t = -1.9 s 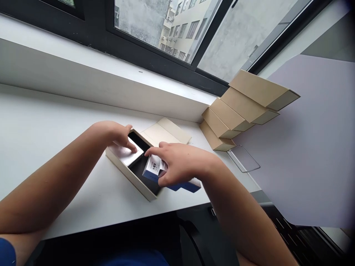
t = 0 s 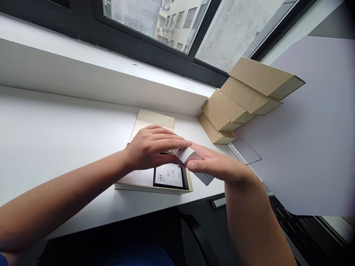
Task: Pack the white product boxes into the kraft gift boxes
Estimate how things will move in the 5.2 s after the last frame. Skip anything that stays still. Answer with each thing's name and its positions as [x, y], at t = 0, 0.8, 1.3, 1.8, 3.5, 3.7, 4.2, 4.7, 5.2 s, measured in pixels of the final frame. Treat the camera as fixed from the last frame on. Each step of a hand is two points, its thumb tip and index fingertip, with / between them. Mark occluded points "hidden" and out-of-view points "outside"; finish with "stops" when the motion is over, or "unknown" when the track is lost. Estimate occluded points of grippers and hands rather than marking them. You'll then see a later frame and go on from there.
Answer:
kraft gift box with hinged lid: [154, 164] [154, 164] [154, 164] [151, 151] [10, 88] [10, 88] [10, 88] [10, 88] hidden
stack of white product boxes: [186, 161] [167, 170] [169, 167] [169, 167] hidden hidden hidden hidden hidden
left hand: [181, 156]/[188, 148] [141, 131]/[132, 117] [140, 135]/[133, 124] [130, 119]/[126, 115] [136, 129]/[150, 121] [139, 137]/[145, 128] [145, 137]/[143, 128] [143, 133]/[133, 118] [148, 118]/[135, 107]
right hand: [182, 164]/[168, 144] [161, 186]/[163, 164] [180, 125]/[181, 129] [175, 113]/[183, 118] unknown

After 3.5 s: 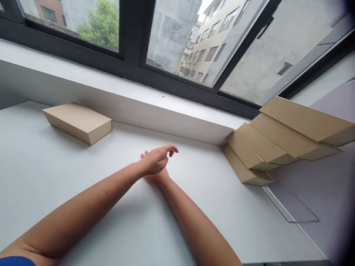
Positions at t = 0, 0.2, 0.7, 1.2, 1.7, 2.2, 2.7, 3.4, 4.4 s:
pair of white product boxes: hidden hidden [171, 143] [171, 143] [171, 143] [201, 134] [195, 164] [198, 142] [206, 132]
left hand: [162, 159]/[176, 153] [162, 165]/[168, 155] [167, 165]/[165, 154] [165, 161]/[157, 144] [171, 145]/[160, 133] [166, 150]/[162, 140] [155, 161]/[154, 148] [161, 159]/[157, 143] [165, 159]/[154, 142]

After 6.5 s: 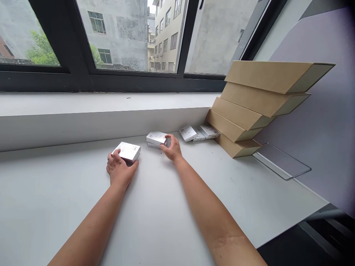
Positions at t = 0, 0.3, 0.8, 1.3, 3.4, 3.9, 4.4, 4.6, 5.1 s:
pair of white product boxes: [127, 153] [127, 153] [126, 152] [126, 152] [151, 154] [152, 153] [155, 150] [152, 156] [99, 186]
pair of white product boxes: [158, 140] [157, 140] [156, 142] [186, 186] [199, 192] stops
kraft gift box with hinged lid: [277, 77] [277, 77] [277, 77] [277, 77] [269, 111] [275, 182] [251, 187] [241, 180] [207, 161]
left hand: [136, 160]/[120, 151] [136, 159]/[119, 150] [137, 159]/[119, 150] [137, 159]/[119, 150] [145, 160]/[140, 155] [151, 166]/[142, 146] [156, 158]/[150, 147] [152, 166]/[147, 155] [84, 204]/[93, 180]
right hand: [161, 145]/[165, 138] [159, 147]/[165, 135] [156, 152]/[165, 141] [194, 205]/[200, 184] [300, 113]/[335, 93] [316, 208]/[326, 202] [263, 210]/[298, 204] [248, 204]/[282, 194] [224, 185]/[227, 161]

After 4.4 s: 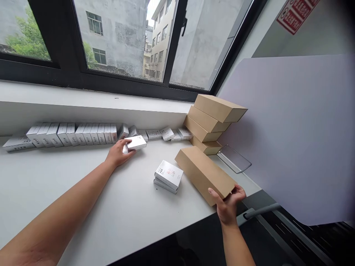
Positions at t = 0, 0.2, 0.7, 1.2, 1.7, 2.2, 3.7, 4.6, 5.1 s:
pair of white product boxes: [135, 144] [131, 149] [78, 170] [35, 172] stops
kraft gift box with hinged lid: [205, 174] [200, 170] [178, 155] [153, 151] [153, 153] [151, 158] [128, 164] [129, 163] [132, 163]
left hand: [135, 151]/[131, 142] [131, 157]/[127, 148] [62, 184]/[73, 166] [95, 182]/[95, 160] [120, 173]/[115, 160] [121, 172]/[120, 169] [108, 165]/[108, 153] [110, 153]/[110, 150] [111, 156]/[111, 152]
right hand: [209, 188]/[231, 183] [201, 186]/[224, 178] [186, 173]/[193, 156] [173, 163]/[163, 147] [156, 162]/[153, 143] [156, 167]/[149, 146] [122, 154]/[127, 151] [121, 152]/[126, 150] [137, 142]/[144, 141]

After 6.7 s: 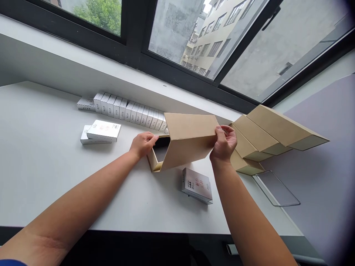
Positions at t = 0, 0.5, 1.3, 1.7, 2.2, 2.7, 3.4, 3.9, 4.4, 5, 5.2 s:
pair of white product boxes: [101, 132] [101, 132] [101, 132] [101, 132] [101, 132] [101, 132] [101, 132] [101, 132] [89, 132] [144, 172] [169, 190]
pair of white product boxes: [197, 185] [197, 185] [197, 185] [197, 185] [197, 185] [197, 185] [224, 169] [176, 188] [179, 193] [181, 196] [189, 198]
kraft gift box with hinged lid: [180, 143] [175, 155] [144, 159] [152, 166] [154, 173] [162, 177] [170, 181] [174, 173] stops
left hand: [157, 136]/[155, 146] [152, 138]/[147, 147] [141, 203]/[122, 199] [153, 231]/[141, 228] [160, 230]/[148, 243] [147, 221]/[160, 196] [135, 200]/[144, 183] [96, 149]/[73, 128] [105, 133]/[82, 122] unknown
right hand: [219, 125]/[222, 128] [215, 131]/[221, 132] [187, 157]/[189, 153] [196, 149]/[196, 148] [197, 147]/[198, 148] [214, 213]/[204, 173] [215, 188]/[218, 159] [172, 202]/[162, 177] [158, 186]/[174, 201] [177, 174]/[171, 175] [207, 168]/[189, 161]

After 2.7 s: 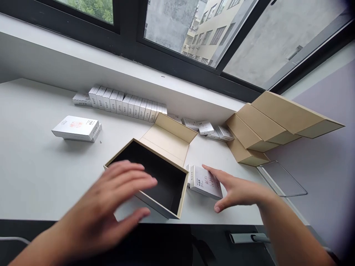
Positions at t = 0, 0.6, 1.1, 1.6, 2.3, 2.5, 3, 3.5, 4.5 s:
pair of white product boxes: [78, 129] [78, 129] [78, 129] [84, 127] [139, 163] [167, 182] [165, 169] [169, 178] [163, 179]
pair of white product boxes: [205, 182] [224, 158] [174, 180] [177, 185] [179, 188] [188, 189] stops
kraft gift box with hinged lid: [158, 168] [168, 173] [172, 164] stops
left hand: [143, 212]/[156, 188] [132, 193]/[141, 175] [89, 143]/[65, 122] [100, 127]/[76, 117] unknown
right hand: [214, 204]/[205, 165] [214, 178]/[218, 149] [170, 194]/[159, 169] [155, 178]/[173, 193] [174, 165]/[168, 167] [205, 157]/[186, 152] [192, 153]/[182, 153] [190, 155]/[179, 156] [192, 151]/[180, 154]

